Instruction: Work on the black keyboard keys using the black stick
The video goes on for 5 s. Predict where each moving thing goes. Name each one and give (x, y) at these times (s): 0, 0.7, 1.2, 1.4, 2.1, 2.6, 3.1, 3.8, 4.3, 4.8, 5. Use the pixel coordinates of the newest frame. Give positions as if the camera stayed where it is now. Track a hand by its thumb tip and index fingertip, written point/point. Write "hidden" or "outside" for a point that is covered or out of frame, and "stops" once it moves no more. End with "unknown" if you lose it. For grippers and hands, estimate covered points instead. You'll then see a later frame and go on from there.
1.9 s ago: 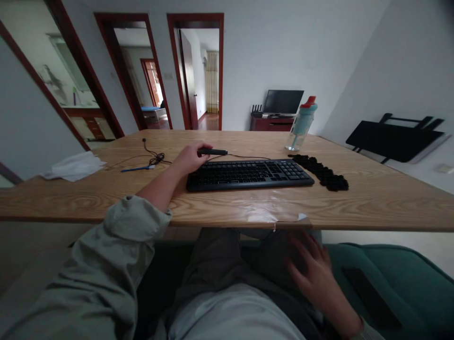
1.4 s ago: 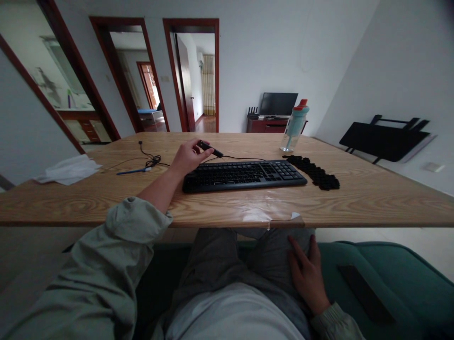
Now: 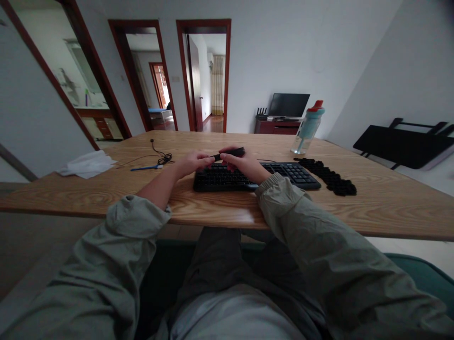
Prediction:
black stick tool: (230, 154) (226, 161) (226, 161) (226, 161) (227, 160) (227, 160) (225, 158) (224, 156) (223, 159) stops
left hand: (215, 160)/(209, 169) (203, 174)/(199, 171) (201, 176)/(202, 175) (201, 176)/(203, 175) (200, 176)/(203, 176) (200, 177)/(203, 176) (200, 176)/(202, 175) (202, 174)/(202, 174) (200, 175)/(201, 176) (200, 178)/(201, 180) (201, 176)/(203, 176)
right hand: (219, 155)/(219, 154) (217, 159)/(219, 166) (217, 157)/(219, 167) (217, 157)/(220, 166) (217, 157)/(221, 167) (216, 157)/(220, 166) (215, 156)/(219, 166) (214, 152)/(219, 163) (212, 156)/(218, 167) (210, 162)/(217, 170) (212, 159)/(217, 169)

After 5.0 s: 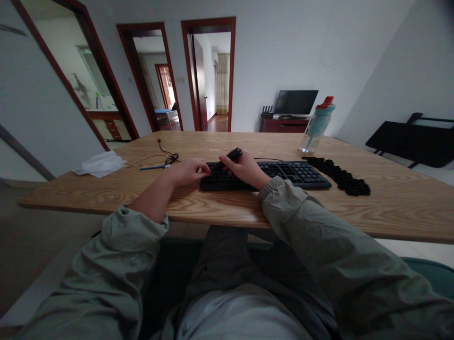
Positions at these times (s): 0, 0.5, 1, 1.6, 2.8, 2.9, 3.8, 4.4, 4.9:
black stick tool: (230, 159) (228, 157) (228, 157) (227, 157) (227, 156) (227, 155) (222, 152) (218, 152) (206, 151)
right hand: (219, 158)/(224, 168) (219, 156)/(224, 166) (220, 152)/(224, 163) (216, 154)/(223, 165) (218, 160)/(223, 164) (218, 160)/(222, 163) (218, 165)/(215, 159) (215, 163)/(211, 155) (200, 152)/(202, 159)

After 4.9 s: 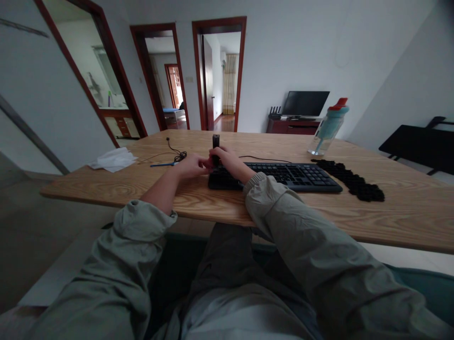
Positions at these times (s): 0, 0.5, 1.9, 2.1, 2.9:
black stick tool: (216, 150) (217, 152) (205, 155) (214, 151) (278, 141)
left hand: (212, 172)/(212, 173) (209, 173)/(212, 175) (209, 175)/(210, 170) (211, 177)/(211, 175) (258, 163)/(262, 146)
right hand: (210, 151)/(212, 158) (204, 153)/(209, 161) (198, 156)/(201, 161) (206, 149)/(208, 156) (271, 132)/(273, 139)

